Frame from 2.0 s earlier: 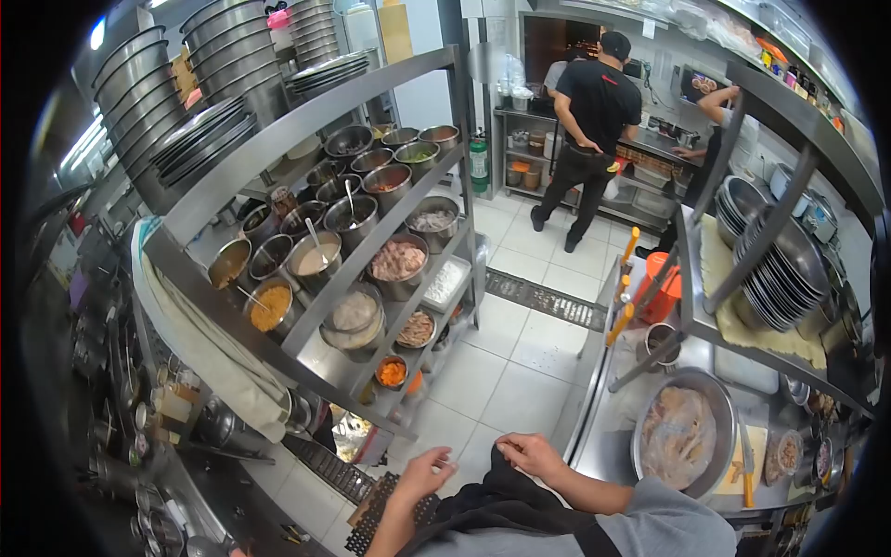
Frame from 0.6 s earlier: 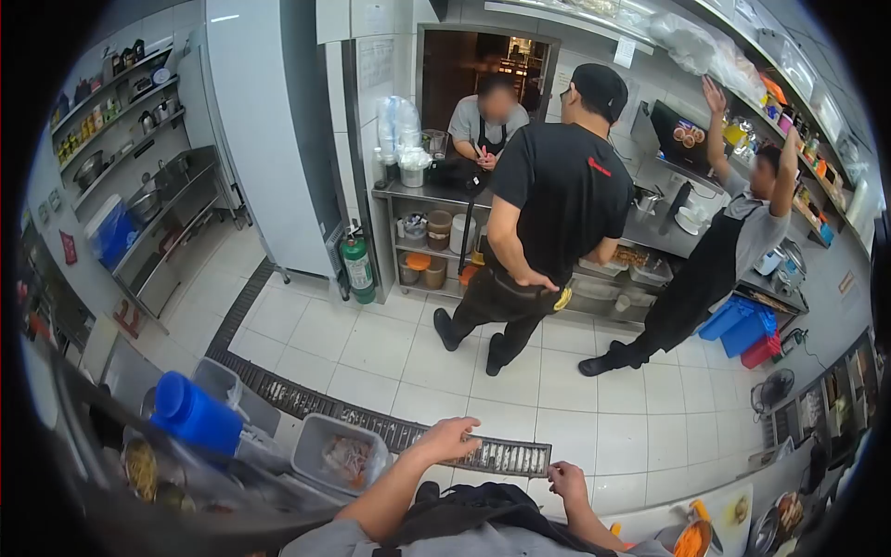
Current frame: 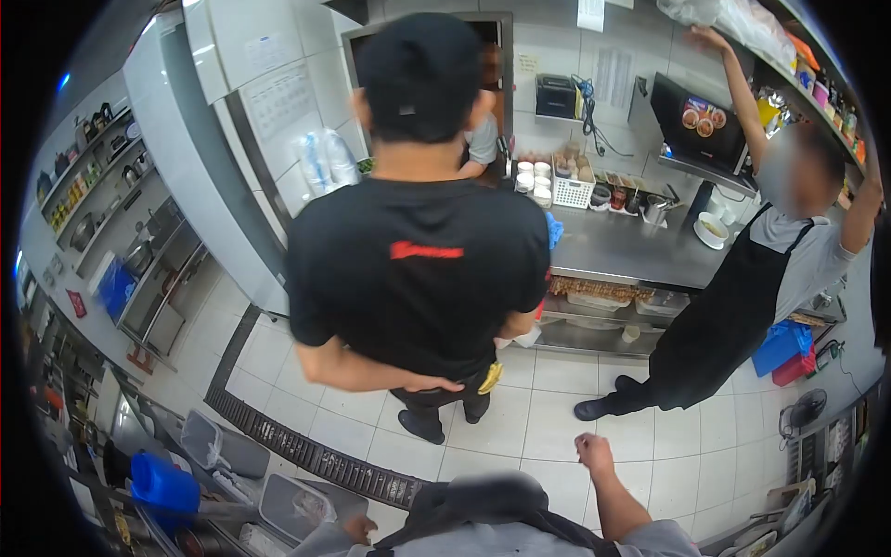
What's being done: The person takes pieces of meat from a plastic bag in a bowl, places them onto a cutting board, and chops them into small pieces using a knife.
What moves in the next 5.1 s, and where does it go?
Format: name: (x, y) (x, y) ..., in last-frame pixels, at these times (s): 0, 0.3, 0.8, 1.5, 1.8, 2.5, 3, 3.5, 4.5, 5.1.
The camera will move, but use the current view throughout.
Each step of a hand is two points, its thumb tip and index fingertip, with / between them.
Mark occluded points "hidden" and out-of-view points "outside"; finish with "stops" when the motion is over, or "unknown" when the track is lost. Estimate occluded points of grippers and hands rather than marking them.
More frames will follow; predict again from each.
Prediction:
left hand: (377, 523)/(377, 515) (406, 502)/(405, 497) (430, 458)/(428, 465) (490, 431)/(483, 432) (496, 432)/(492, 437) (491, 419)/(487, 420) (486, 416)/(483, 420) (484, 412)/(480, 415) (462, 509)/(463, 509) (445, 514)/(442, 516)
right hand: (579, 441)/(578, 444) (582, 414)/(582, 418) (535, 262)/(537, 257) (493, 115)/(469, 100) (491, 110)/(468, 98) (487, 103)/(469, 95) (498, 98)/(484, 90) (537, 72)/(527, 63) (511, 331)/(516, 330) (478, 342)/(483, 341)

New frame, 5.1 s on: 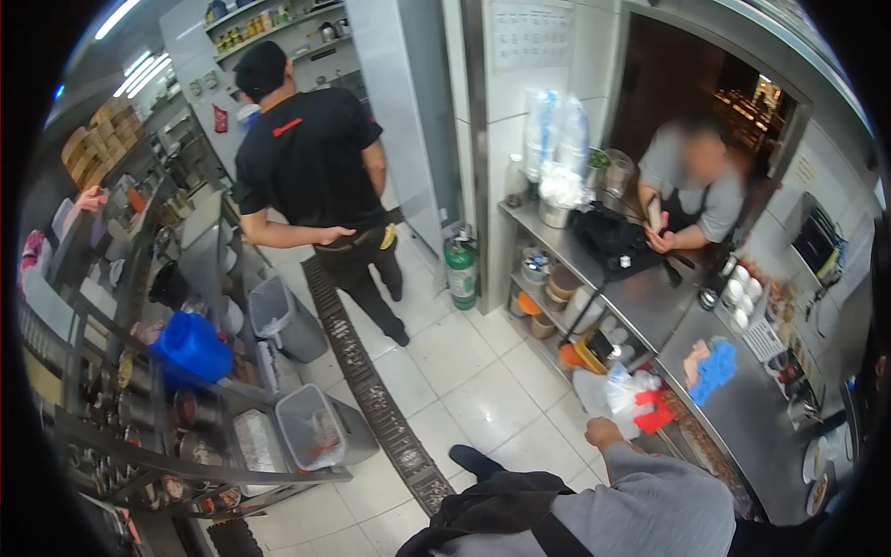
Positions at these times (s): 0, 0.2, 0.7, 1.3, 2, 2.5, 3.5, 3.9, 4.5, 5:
left hand: (429, 540)/(425, 538) (391, 546)/(390, 547) outside outside outside outside (253, 520)/(258, 514) (311, 507)/(318, 504) (306, 478)/(304, 471) (314, 462)/(316, 460)
right hand: (587, 432)/(591, 432) (522, 405)/(527, 404) (373, 422)/(379, 420) (268, 543)/(270, 538) (201, 540)/(202, 537) (206, 551)/(206, 547) outside outside outside outside

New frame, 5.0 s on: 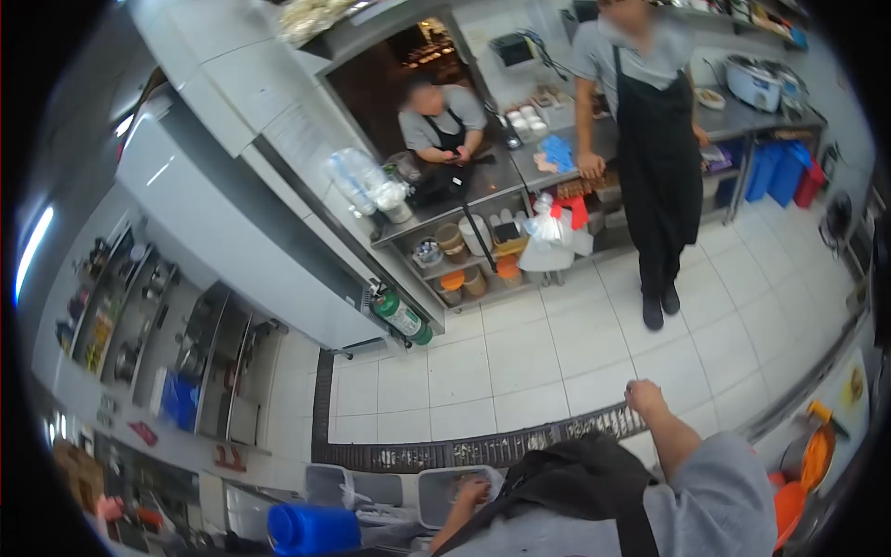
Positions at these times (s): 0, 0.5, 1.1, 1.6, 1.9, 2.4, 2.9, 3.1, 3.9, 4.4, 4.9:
left hand: (488, 484)/(489, 484) (465, 489)/(465, 487) (467, 504)/(468, 498) (469, 499)/(469, 497) (469, 501)/(468, 496) (466, 503)/(468, 498) (465, 494)/(471, 495) (464, 497)/(465, 496) stops
right hand: (626, 392)/(629, 391) (618, 431)/(623, 430) (636, 445)/(640, 443) (634, 440)/(637, 439) stops

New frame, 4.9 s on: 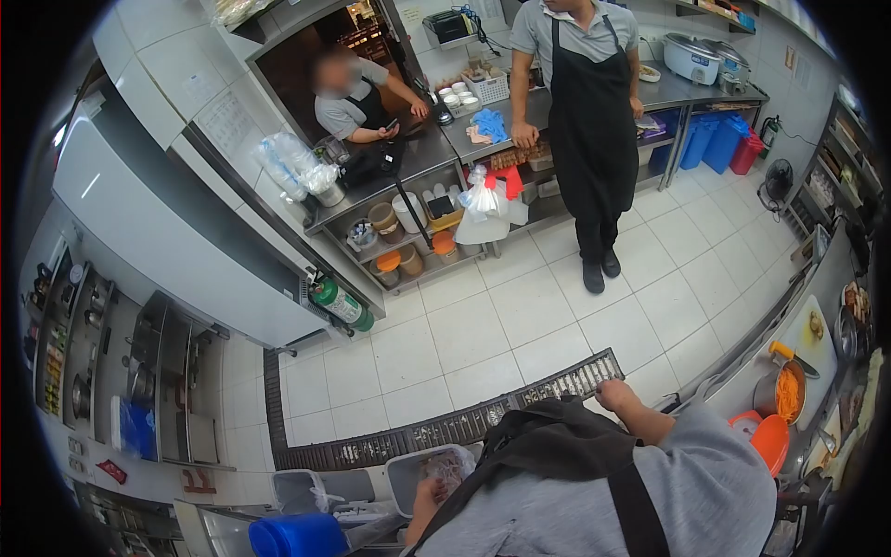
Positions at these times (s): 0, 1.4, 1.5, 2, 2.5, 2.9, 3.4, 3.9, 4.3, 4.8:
right hand: (596, 395)/(600, 394) (596, 393)/(600, 392) (596, 393)/(600, 392) (595, 394)/(599, 394) (618, 408)/(621, 406) (609, 399)/(611, 397) (597, 395)/(602, 395) (605, 390)/(608, 389) (591, 389)/(593, 387) (593, 388)/(597, 386)

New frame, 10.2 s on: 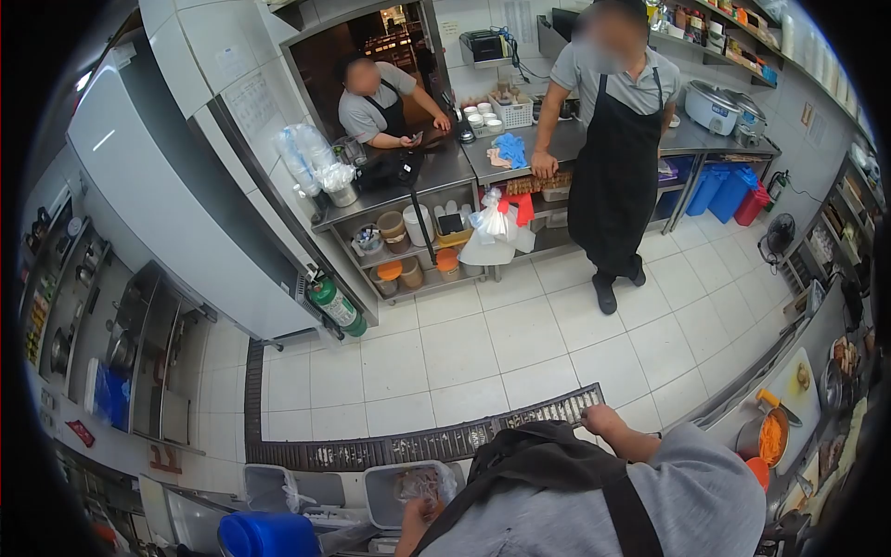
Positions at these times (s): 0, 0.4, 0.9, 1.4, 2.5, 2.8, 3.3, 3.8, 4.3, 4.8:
left hand: (434, 506)/(429, 503) (432, 502)/(427, 502) (430, 505)/(427, 507) (431, 504)/(428, 504) (432, 505)/(431, 504) (426, 502)/(427, 502) (432, 503)/(430, 505) (434, 505)/(433, 504) (447, 490)/(445, 491) (514, 512)/(506, 511)
right hand: (582, 420)/(585, 419) (580, 419)/(583, 418) (578, 418)/(581, 416) (579, 418)/(583, 415) (576, 419)/(580, 418) (574, 417)/(578, 416) (577, 421)/(580, 419) (581, 424)/(586, 422) (599, 453)/(600, 451) (634, 543)/(633, 540)

